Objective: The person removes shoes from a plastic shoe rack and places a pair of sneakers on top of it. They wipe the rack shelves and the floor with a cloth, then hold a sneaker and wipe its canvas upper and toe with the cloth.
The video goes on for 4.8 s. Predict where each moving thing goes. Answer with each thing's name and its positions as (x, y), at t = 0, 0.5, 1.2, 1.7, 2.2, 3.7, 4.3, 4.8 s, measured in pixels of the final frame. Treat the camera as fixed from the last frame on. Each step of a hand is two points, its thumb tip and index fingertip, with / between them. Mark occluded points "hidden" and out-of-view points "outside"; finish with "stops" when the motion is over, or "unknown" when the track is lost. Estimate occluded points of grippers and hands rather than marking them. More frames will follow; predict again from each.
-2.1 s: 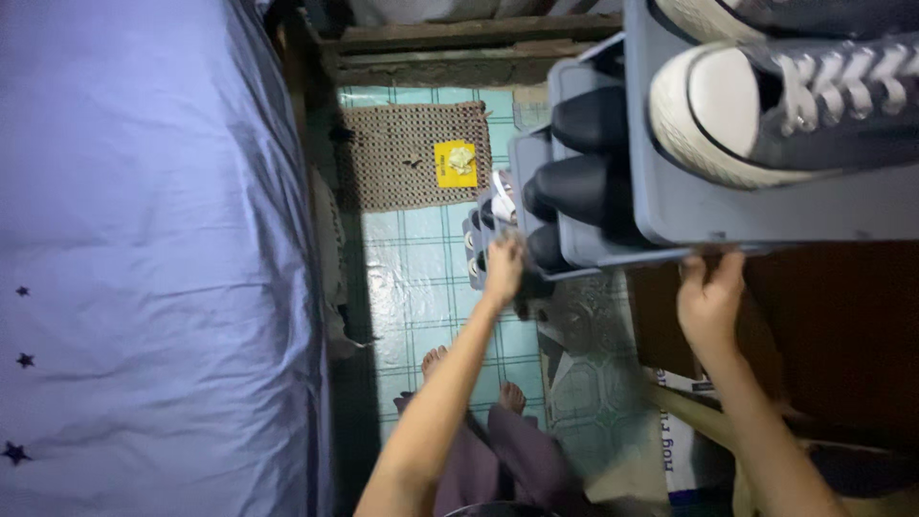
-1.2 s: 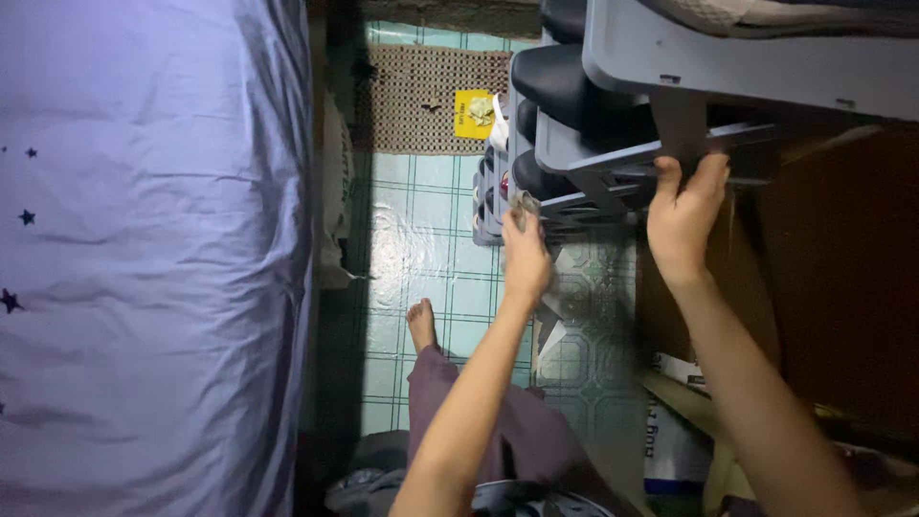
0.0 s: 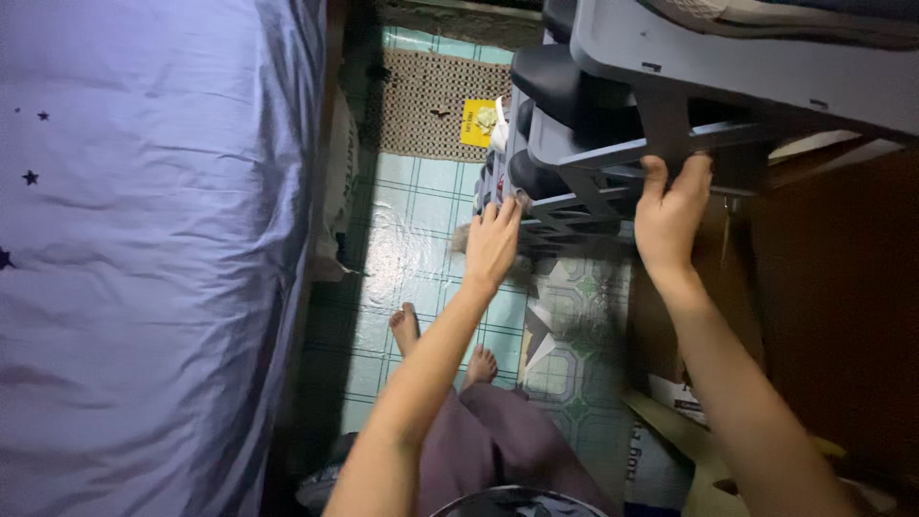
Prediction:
gray-brown cloth: (471, 234) (479, 237) (489, 141) (484, 54) (577, 83) hidden (810, 46) (772, 24)
left hand: (510, 230)/(514, 203) (514, 229)/(514, 198) (453, 125)/(472, 113) (453, 11)/(486, 12) (601, 65)/(605, 40) (689, 78)/(713, 81) (794, 35)/(816, 50) (745, 29)/(775, 22)
right hand: (648, 158)/(675, 153) (645, 160)/(667, 166) (637, 197)/(660, 207) (652, 248)/(702, 245) (605, 222)/(608, 222) (669, 305)/(760, 341) (635, 301)/(726, 339) (632, 285)/(730, 326)

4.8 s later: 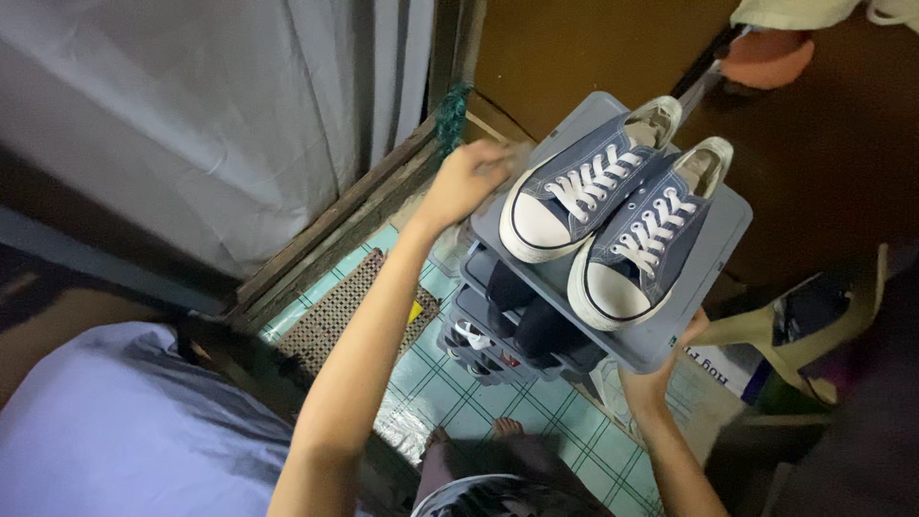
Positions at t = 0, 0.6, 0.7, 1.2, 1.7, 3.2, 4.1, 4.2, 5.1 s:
gray-brown cloth: (514, 158) (501, 155) (519, 148) (485, 194) (472, 213) (414, 311) (393, 408) (395, 411) (388, 398)
left hand: (507, 172)/(512, 154) (492, 168)/(498, 146) (513, 157)/(518, 140) (477, 214)/(481, 197) (473, 235)/(472, 222) (380, 286)/(404, 269) (361, 412)/(347, 413) (377, 436)/(358, 423) (324, 411)/(330, 399)
right hand: (610, 325)/(674, 294) (690, 303)/(725, 256) (650, 283)/(677, 225) (621, 270)/(613, 236) (556, 228)/(532, 198) (527, 228)/(503, 197) (408, 357)/(396, 351) (415, 360)/(407, 355) (413, 380)/(417, 371)

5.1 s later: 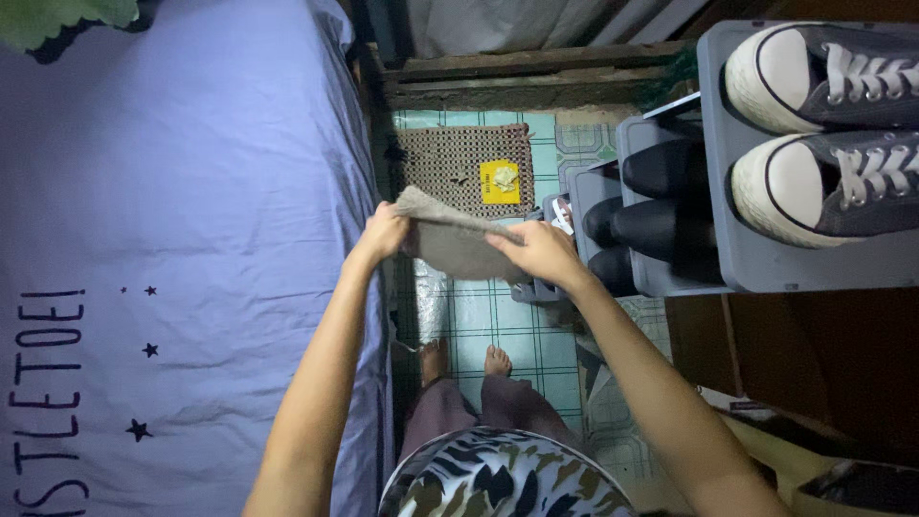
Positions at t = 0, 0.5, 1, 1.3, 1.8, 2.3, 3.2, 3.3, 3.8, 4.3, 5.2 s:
gray-brown cloth: (459, 240) (496, 244) (500, 259) (495, 272) (510, 270) (511, 272) (503, 255) (510, 264) (522, 258) (535, 259) (689, 353)
left hand: (408, 207)/(418, 204) (476, 237)/(489, 236) (441, 210)/(459, 217) (441, 194)/(448, 198) (452, 215)/(456, 185) (452, 183)/(443, 183) (456, 200)/(489, 221) (480, 226)/(493, 231) (489, 247)/(489, 230) (480, 249)/(500, 250) (751, 271)/(746, 132)
right hand: (493, 241)/(499, 240) (518, 205)/(495, 204) (550, 256)/(537, 249) (565, 271)/(550, 264) (580, 298)/(584, 288) (586, 289)/(585, 283) (537, 256)/(529, 251) (544, 251)/(535, 240) (558, 258)/(547, 250) (599, 244)/(584, 254) (726, 352)/(699, 316)

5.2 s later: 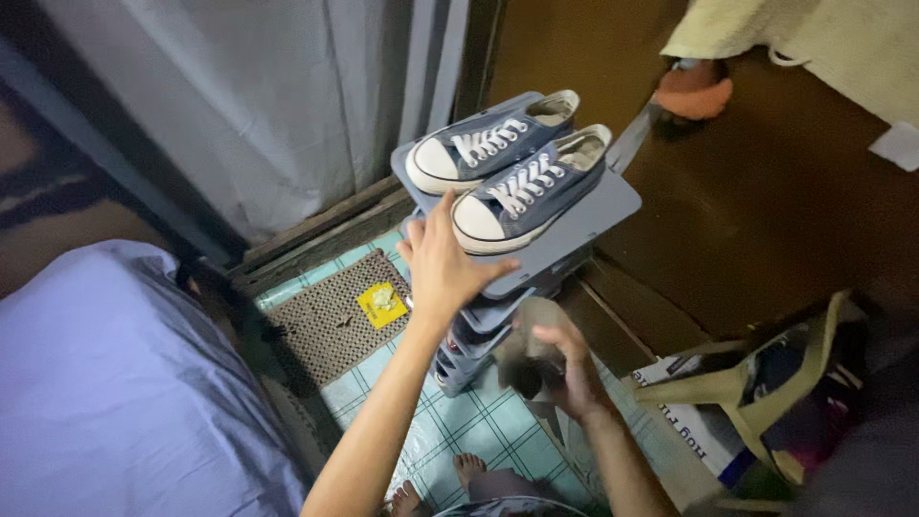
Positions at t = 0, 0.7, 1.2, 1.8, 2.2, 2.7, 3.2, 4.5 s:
gray-brown cloth: (531, 346) (604, 286) (350, 277) (279, 320) (311, 316) (338, 298) (339, 273) (336, 298)
blue canvas sneaker with white toe cap: (531, 192) (441, 208) (349, 342) (334, 391) (331, 402) (349, 397) (383, 391) (323, 378)
left hand: (515, 268)/(450, 193) (303, 209)/(350, 153) (248, 319)/(306, 272) (239, 338)/(285, 308) (238, 343)/(290, 313) (268, 335)/(322, 310) (303, 322)/(332, 312) (293, 307)/(323, 307)
right hand: (545, 330)/(525, 316) (633, 263)/(592, 249) (376, 296)/(346, 271) (318, 317)/(267, 330) (347, 317)/(293, 324) (370, 307)/(329, 297) (361, 279)/(325, 266) (345, 306)/(321, 283)

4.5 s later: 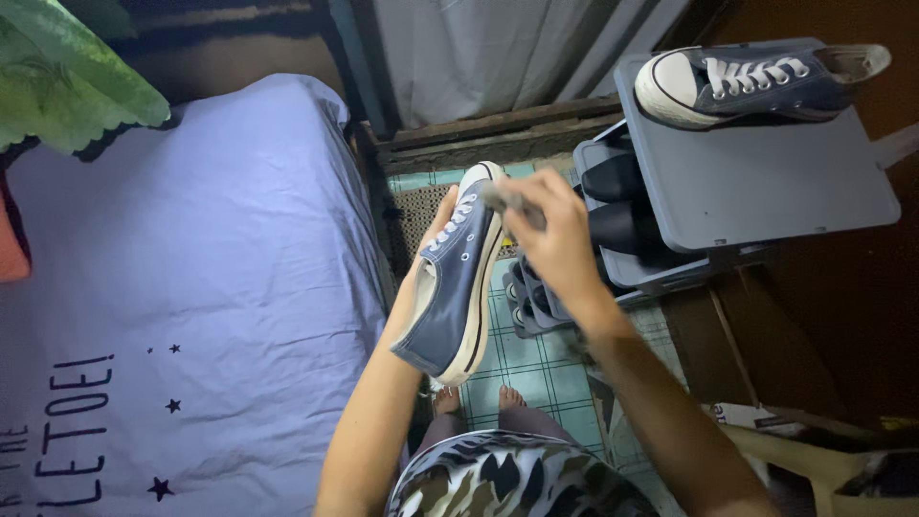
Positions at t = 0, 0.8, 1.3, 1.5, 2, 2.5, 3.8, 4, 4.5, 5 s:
gray-brown cloth: (508, 203) (516, 298) (516, 288) (524, 252) (530, 254) (512, 253) (530, 228) (526, 209) (532, 198) (507, 227)
blue canvas sneaker with white toe cap: (455, 273) (460, 247) (467, 251) (472, 256) (465, 260) (464, 270) (469, 249) (466, 248) (474, 253) (463, 259)
left hand: (452, 197)/(478, 209) (471, 200)/(482, 179) (472, 192)/(490, 183) (468, 194)/(497, 199) (474, 217)/(493, 207) (490, 235)/(498, 207) (452, 217)/(494, 196) (481, 203)/(502, 191) (489, 220)/(505, 207) (444, 211)/(470, 212)
right hand: (512, 214)/(501, 182) (531, 310)/(496, 285) (535, 302)/(500, 292) (541, 275)/(500, 258) (538, 274)/(503, 258) (526, 272)/(490, 266) (532, 231)/(508, 227) (536, 221)/(507, 202) (537, 217)/(506, 196) (515, 240)/(488, 217)

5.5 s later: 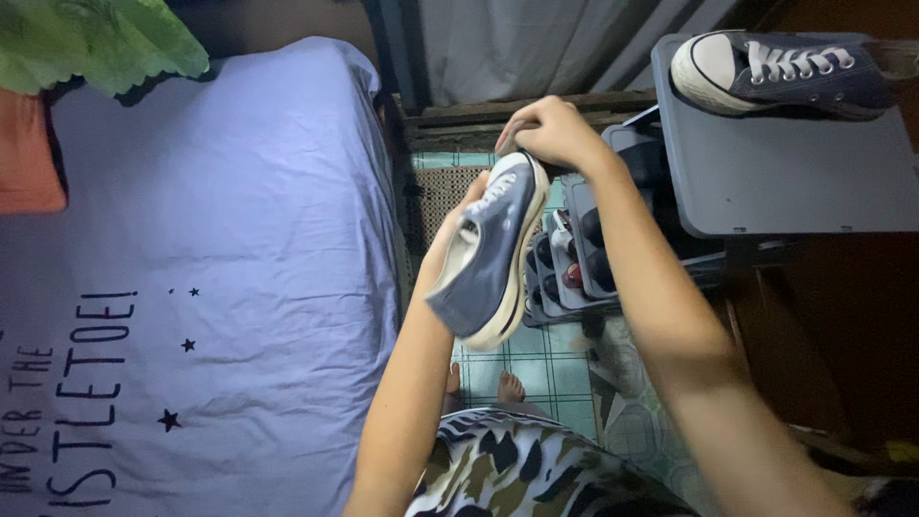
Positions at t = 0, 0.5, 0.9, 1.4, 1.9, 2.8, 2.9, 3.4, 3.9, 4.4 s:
gray-brown cloth: (527, 185) (523, 168) (617, 229) (668, 198) (635, 168) (539, 192) (531, 201) (566, 87) (531, 165) (553, 116)
blue canvas sneaker with white toe cap: (491, 248) (485, 223) (527, 187) (554, 162) (566, 128) (506, 133) (505, 145) (507, 137) (496, 142) (503, 128)
left hand: (479, 176)/(503, 182) (450, 165)/(482, 167) (449, 135)/(484, 133) (449, 124)/(487, 111) (449, 133)/(498, 113) (475, 150)/(502, 160) (476, 160)/(506, 178) (479, 159)/(505, 171) (465, 161)/(494, 181) (470, 154)/(500, 167)
right hand: (522, 145)/(499, 145) (537, 177)/(503, 149) (615, 210)/(593, 179) (626, 218)/(663, 138) (714, 103)/(683, 80) (542, 197)/(522, 172) (548, 220)/(516, 190) (575, 105)/(554, 72) (559, 187)/(517, 157) (569, 142)/(538, 104)

